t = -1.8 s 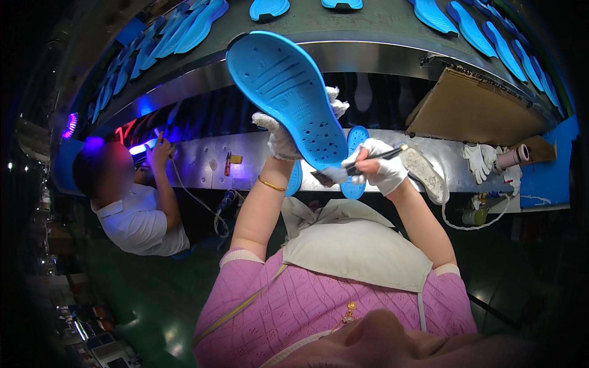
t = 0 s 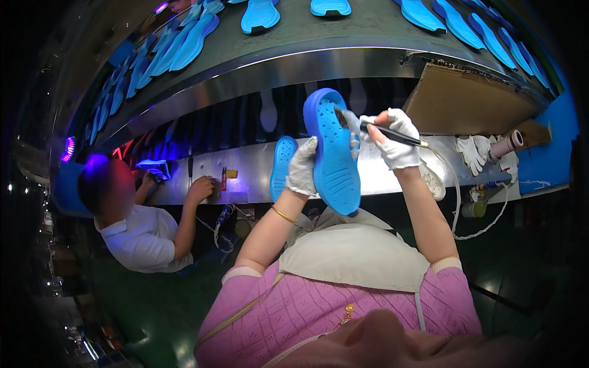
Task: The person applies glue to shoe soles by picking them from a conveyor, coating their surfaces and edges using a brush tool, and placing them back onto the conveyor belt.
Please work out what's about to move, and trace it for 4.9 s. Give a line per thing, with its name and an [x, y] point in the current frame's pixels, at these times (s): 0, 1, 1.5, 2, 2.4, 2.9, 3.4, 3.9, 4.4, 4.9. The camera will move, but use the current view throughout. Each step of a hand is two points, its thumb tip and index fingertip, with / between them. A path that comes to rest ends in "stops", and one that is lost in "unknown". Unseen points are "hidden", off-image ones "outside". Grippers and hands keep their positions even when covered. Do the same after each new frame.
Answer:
glue brush with hose: [379, 132] [352, 182] [347, 174] [347, 160] [350, 184] [346, 165] [368, 157] [408, 119] [388, 140] [358, 150]
blue shoe sole: [333, 155] [314, 129] [320, 110] [294, 97] [296, 94] [341, 127] [346, 143] [346, 146] [321, 137] [255, 159]
left hand: [313, 133]/[343, 130] [272, 111]/[319, 103] [278, 127]/[328, 106] [254, 122]/[310, 91] [251, 108]/[312, 87] [318, 101]/[336, 115] [337, 115]/[346, 129] [319, 123]/[357, 136] [289, 135]/[326, 134] [230, 159]/[262, 152]
right hand: [368, 128]/[375, 119] [339, 186]/[340, 178] [338, 180]/[342, 172] [341, 164]/[342, 156] [345, 191]/[347, 182] [337, 177]/[338, 174] [358, 171]/[358, 165] [396, 118]/[400, 113] [376, 144]/[379, 141] [351, 159]/[351, 154]

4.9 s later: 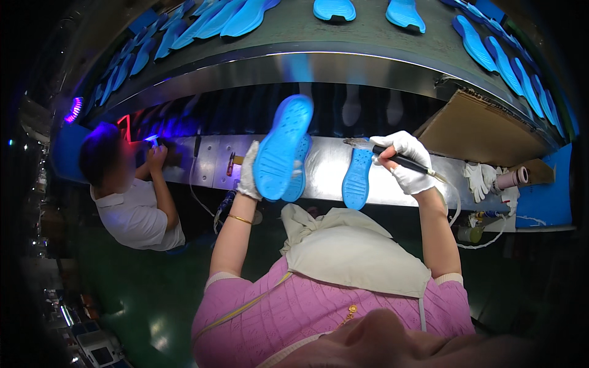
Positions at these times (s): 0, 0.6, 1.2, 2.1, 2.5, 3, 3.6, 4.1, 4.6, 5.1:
glue brush with hose: [390, 155] [400, 155] [408, 152] [392, 145] [383, 150] [369, 180] [371, 173] [366, 182] [378, 181] [378, 166]
blue shoe sole: [282, 147] [263, 171] stops
blue shoe sole: [248, 16] [248, 16] [229, 17] [354, 177] [355, 173] [338, 175] [325, 131] [301, 106] [359, 118] [357, 127]
left hand: [255, 143]/[288, 142] [247, 58]/[244, 41] [183, 23]/[191, 14] [308, 134]/[355, 128] [319, 135]/[356, 134] [305, 131]/[351, 135] [280, 129]/[349, 114] [251, 129]/[328, 89] [318, 119]/[371, 108] [362, 96]/[367, 107]
right hand: [381, 163]/[384, 158] [387, 163]/[395, 156] [396, 156]/[402, 151] [381, 143]/[390, 136] [370, 151]/[377, 144] [359, 183]/[365, 178] [359, 178]/[361, 172] [355, 186]/[360, 181] [369, 196]/[371, 188] [366, 174]/[367, 169]

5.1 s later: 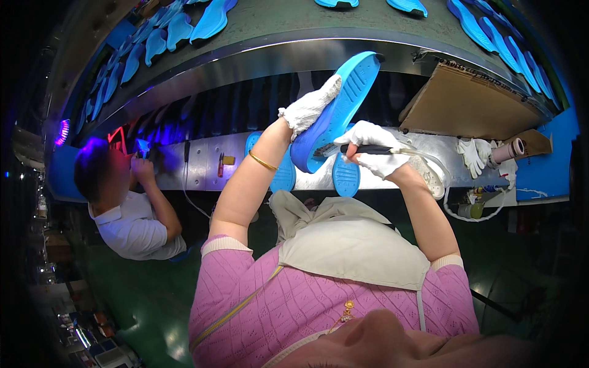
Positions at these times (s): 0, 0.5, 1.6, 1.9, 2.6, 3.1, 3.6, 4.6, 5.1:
glue brush with hose: [361, 149] [382, 145] [367, 159] [365, 165] [365, 166] [369, 152] [366, 164] [384, 139] [370, 169]
blue shoe sole: [337, 112] [317, 98] [336, 138] [325, 128] [338, 98] [320, 83] [329, 80] [363, 117] [338, 108]
left hand: [338, 81]/[347, 91] [302, 75]/[331, 88] [300, 113]/[348, 110] [287, 109]/[336, 103] [297, 108]/[347, 96] [277, 103]/[336, 84] [283, 82]/[339, 79] [339, 92]/[355, 112] [304, 109]/[350, 107]
right hand: [350, 159]/[350, 153] [373, 159]/[376, 149] [354, 159]/[357, 146] [353, 173]/[356, 159] [356, 166]/[361, 160] [364, 155]/[362, 149] [363, 173]/[369, 167] [371, 152]/[376, 145] [348, 173]/[353, 170]

